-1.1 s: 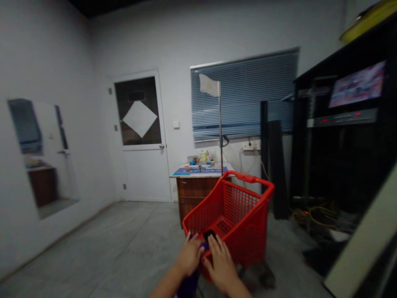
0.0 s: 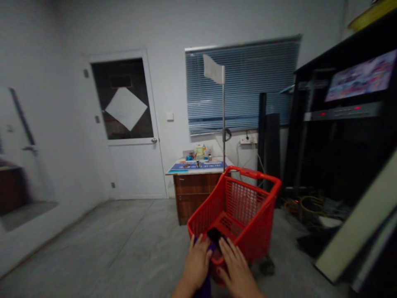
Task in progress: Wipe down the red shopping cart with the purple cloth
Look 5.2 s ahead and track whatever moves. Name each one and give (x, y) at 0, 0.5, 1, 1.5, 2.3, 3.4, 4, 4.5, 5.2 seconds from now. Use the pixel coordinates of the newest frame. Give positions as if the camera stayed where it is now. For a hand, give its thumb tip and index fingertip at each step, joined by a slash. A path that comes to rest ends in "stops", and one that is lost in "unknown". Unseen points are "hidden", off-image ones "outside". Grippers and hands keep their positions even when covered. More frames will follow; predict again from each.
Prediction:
red shopping cart: (236, 217) (238, 217) (235, 216) (232, 216) (249, 226) (254, 227) stops
purple cloth: (204, 272) (207, 282) (204, 279) (208, 276) (202, 266) (209, 270) (206, 270) (205, 269) (203, 262)
left hand: (210, 253)/(214, 242) (214, 254)/(217, 243) (208, 251)/(211, 241) (209, 249)/(209, 238) (206, 238)/(208, 235) (211, 239)/(212, 234) (207, 241)/(209, 234) (206, 241)/(209, 234) (211, 241)/(212, 232)
right hand: (218, 268)/(219, 243) (216, 265)/(218, 241) (224, 249)/(222, 230) (218, 247)/(220, 229) (217, 250)/(218, 231) (219, 251)/(219, 233) (219, 252)/(219, 233) (219, 252)/(219, 232) (227, 247)/(229, 228)

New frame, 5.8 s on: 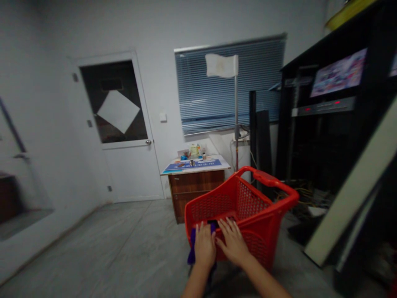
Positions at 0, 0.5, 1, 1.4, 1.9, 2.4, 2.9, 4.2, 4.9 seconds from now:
red shopping cart: (241, 219) (241, 220) (241, 219) (237, 217) (237, 219) (235, 222) (235, 224) (233, 224) (226, 225)
purple cloth: (198, 249) (196, 252) (198, 250) (195, 250) (201, 245) (204, 243) stops
left hand: (209, 232)/(209, 225) (205, 232)/(206, 226) (204, 232)/(205, 225) (196, 231)/(197, 226) (204, 228)/(205, 221) (207, 227)/(207, 220) (210, 228)/(211, 223) (211, 230)/(212, 223) (209, 231)/(211, 223)
right hand: (215, 238)/(218, 222) (221, 237)/(223, 221) (220, 237)/(221, 220) (223, 235)/(226, 218) (218, 238)/(222, 220) (212, 241)/(216, 222) (218, 245)/(222, 222) (221, 246)/(222, 224) (226, 241)/(228, 219)

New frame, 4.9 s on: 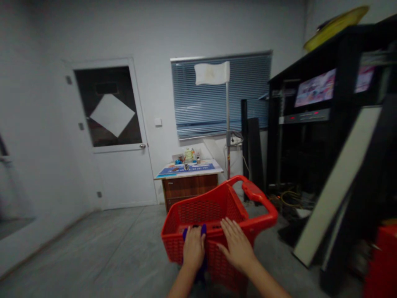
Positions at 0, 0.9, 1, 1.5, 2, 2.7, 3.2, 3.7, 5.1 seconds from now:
red shopping cart: (218, 228) (216, 228) (216, 228) (212, 227) (212, 227) (209, 224) (209, 224) (208, 225) (200, 228)
purple cloth: (197, 249) (202, 250) (201, 247) (197, 246) (204, 247) (217, 251) (214, 250) (221, 246) (217, 246)
left hand: (202, 235)/(203, 227) (207, 233)/(208, 224) (207, 232)/(208, 224) (203, 232)/(205, 224) (209, 233)/(211, 222) (217, 230)/(219, 219) (215, 230)/(217, 220) (221, 229)/(222, 217) (219, 228)/(221, 216)
right hand: (218, 243)/(220, 222) (217, 244)/(219, 222) (217, 244)/(218, 222) (224, 236)/(224, 217) (222, 237)/(223, 218) (221, 237)/(221, 218) (221, 236)/(222, 217) (231, 229)/(234, 212) (223, 230)/(225, 213)

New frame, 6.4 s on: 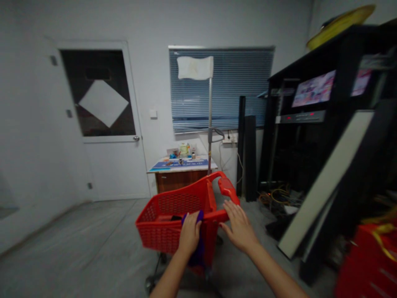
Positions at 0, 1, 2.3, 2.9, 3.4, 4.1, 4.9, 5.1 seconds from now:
red shopping cart: (188, 217) (184, 219) (181, 215) (180, 213) (181, 212) (185, 212) (188, 211) (188, 210)
purple cloth: (195, 238) (200, 239) (196, 236) (198, 236) (193, 238) (194, 239) (191, 232) (189, 231)
right hand: (220, 222)/(222, 206) (216, 220)/(217, 204) (212, 221)/(218, 202) (207, 222)/(212, 203) (205, 226)/(211, 206) (207, 222)/(210, 204) (211, 216)/(214, 200) (207, 219)/(212, 201)

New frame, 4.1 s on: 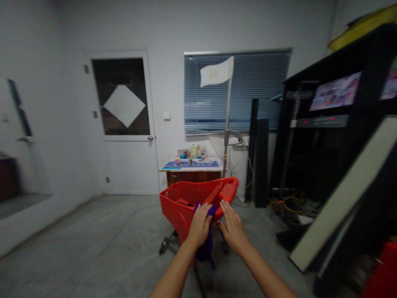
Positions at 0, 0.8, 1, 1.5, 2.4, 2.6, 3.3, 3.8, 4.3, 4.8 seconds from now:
red shopping cart: (197, 209) (199, 208) (200, 207) (205, 206) (213, 207) (215, 207) (215, 207) (215, 209) (216, 210) (219, 209)
purple cloth: (205, 234) (201, 228) (200, 227) (198, 225) (189, 220) (192, 228) (185, 219) (182, 217) (181, 223) (190, 226)
left hand: (208, 215)/(211, 206) (206, 217)/(209, 207) (203, 216)/(207, 206) (205, 217)/(208, 208) (199, 216)/(202, 206) (194, 214)/(196, 204) (198, 213)/(200, 204) (195, 214)/(199, 204) (190, 209)/(192, 201) (198, 210)/(199, 202)
right hand: (218, 220)/(221, 203) (221, 215)/(225, 199) (218, 217)/(223, 200) (214, 218)/(215, 201) (212, 219)/(214, 202) (212, 219)/(214, 203) (218, 213)/(222, 199) (218, 212)/(217, 200) (211, 219)/(212, 203) (212, 220)/(214, 203)

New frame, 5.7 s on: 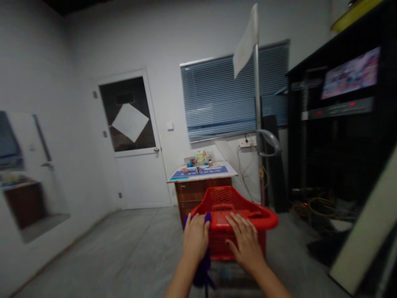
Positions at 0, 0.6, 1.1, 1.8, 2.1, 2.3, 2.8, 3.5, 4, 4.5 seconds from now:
red shopping cart: (230, 221) (230, 224) (229, 225) (227, 225) (225, 225) (226, 226) (222, 226) (218, 227) (214, 226) (210, 226)
purple cloth: (200, 248) (193, 238) (203, 243) (213, 247) (208, 244) (209, 244) (213, 245) (211, 244) (205, 242) (199, 246)
left hand: (207, 222)/(209, 215) (207, 223)/(207, 214) (214, 221)/(214, 213) (226, 221)/(225, 212) (220, 220)/(219, 211) (219, 220)/(219, 211) (224, 220)/(224, 211) (222, 223)/(222, 213) (218, 225)/(218, 214) (210, 227)/(212, 216)
right hand: (225, 239)/(227, 217) (226, 237)/(228, 215) (240, 233)/(245, 212) (233, 236)/(238, 215) (232, 236)/(235, 215) (243, 234)/(243, 215) (240, 238)/(240, 218) (242, 242)/(245, 220) (234, 246)/(235, 223) (229, 246)/(232, 223)

